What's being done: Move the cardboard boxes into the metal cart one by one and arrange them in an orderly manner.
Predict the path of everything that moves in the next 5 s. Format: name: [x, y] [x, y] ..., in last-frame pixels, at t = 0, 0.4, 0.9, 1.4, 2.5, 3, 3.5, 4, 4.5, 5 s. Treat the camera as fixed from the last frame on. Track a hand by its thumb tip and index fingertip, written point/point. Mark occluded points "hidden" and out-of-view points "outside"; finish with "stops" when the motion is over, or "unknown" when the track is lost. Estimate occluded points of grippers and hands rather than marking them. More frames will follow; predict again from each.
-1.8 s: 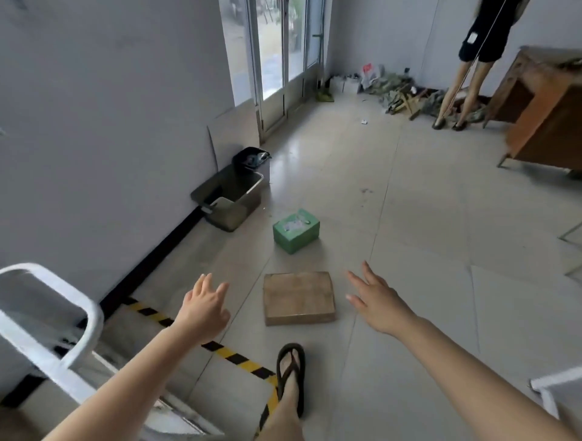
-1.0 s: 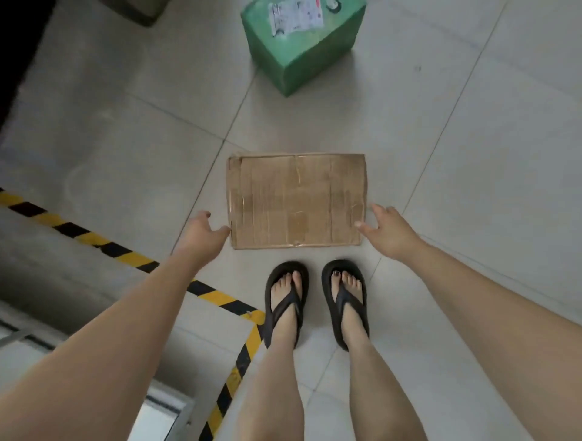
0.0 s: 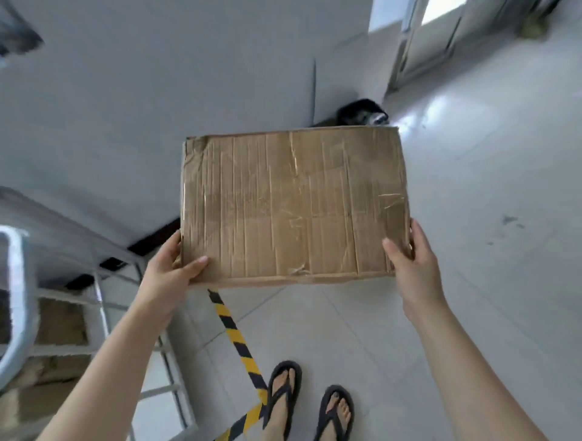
flat brown cardboard box with clear tape: [295, 206] outside hidden hidden outside outside outside stops
left hand: [205, 259]/[197, 227] outside unknown
right hand: [384, 240]/[402, 214] [16, 128]/[49, 57] unknown

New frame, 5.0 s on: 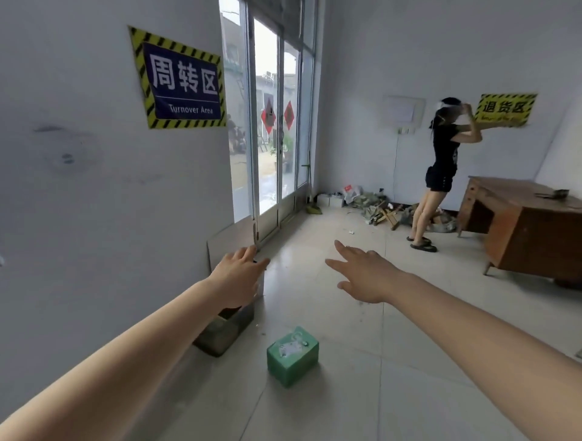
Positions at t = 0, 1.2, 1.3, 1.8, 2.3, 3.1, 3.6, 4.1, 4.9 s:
green printed box with shipping label: [293, 356] [293, 356] [293, 356] [293, 354] [270, 306] [171, 185] hidden hidden hidden
left hand: [261, 279]/[271, 251] [263, 273]/[261, 267] [262, 291]/[256, 289] [285, 354]/[277, 361] [267, 306]/[260, 310] [206, 203]/[172, 188] unknown
right hand: [338, 278]/[325, 253] [312, 260]/[305, 258] [313, 271]/[308, 269] [302, 330]/[310, 330] [283, 289]/[279, 285] [200, 184]/[179, 170] unknown

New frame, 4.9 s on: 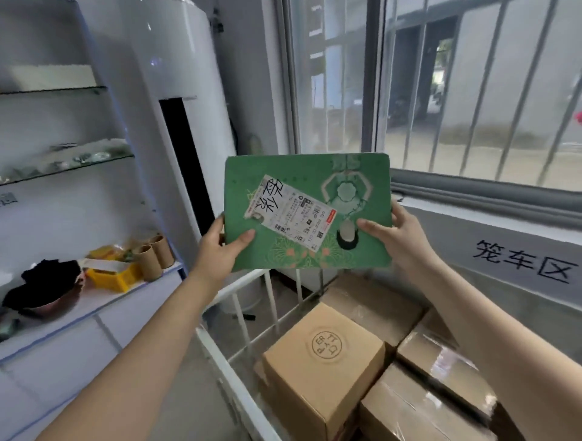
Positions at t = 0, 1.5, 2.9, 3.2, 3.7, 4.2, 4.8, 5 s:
flat brown cardboard box with clear tape: [373, 306] [373, 306] [373, 306] [335, 294] [332, 291] [330, 295] [324, 299] [324, 299]
green printed box with shipping label: [307, 212] [368, 286] [370, 297] stops
brown cardboard box with round logo: [325, 359] [325, 359] [324, 345] [327, 347] [326, 349] [323, 347] [324, 348] [329, 345]
left hand: [253, 231]/[245, 212] [350, 280]/[353, 275] [316, 315]/[318, 325] [327, 296]/[316, 294] [328, 305]/[328, 303] [329, 304]/[329, 304] [345, 364]/[350, 357] [351, 360]/[351, 352]
right hand: [358, 221]/[368, 194] [391, 405]/outside [356, 360]/[370, 367] [358, 361]/[364, 371] [357, 361]/[377, 373] [351, 363]/[366, 366] [357, 364]/[375, 367] [395, 384]/[419, 395]

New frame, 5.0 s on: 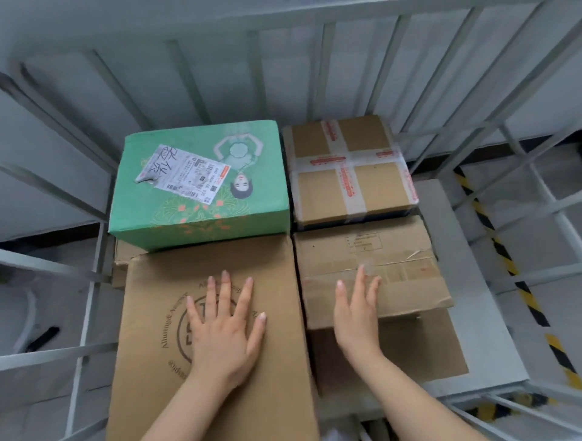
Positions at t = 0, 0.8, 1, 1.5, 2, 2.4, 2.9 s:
brown cardboard box with round logo: [214, 336] [235, 330] [235, 330] [213, 346] [213, 340] stops
left hand: [263, 309]/[244, 287] [361, 299]/[330, 271] [386, 319]/[351, 281] [185, 438]/[204, 417] [101, 278]/[90, 281] [116, 246]/[96, 264] [116, 239]/[125, 251]
right hand: [339, 279]/[366, 259] [398, 176]/[383, 186] [432, 184]/[418, 198] [432, 296]/[415, 289] [399, 200]/[415, 178] [323, 229]/[332, 196] [323, 227]/[333, 186]

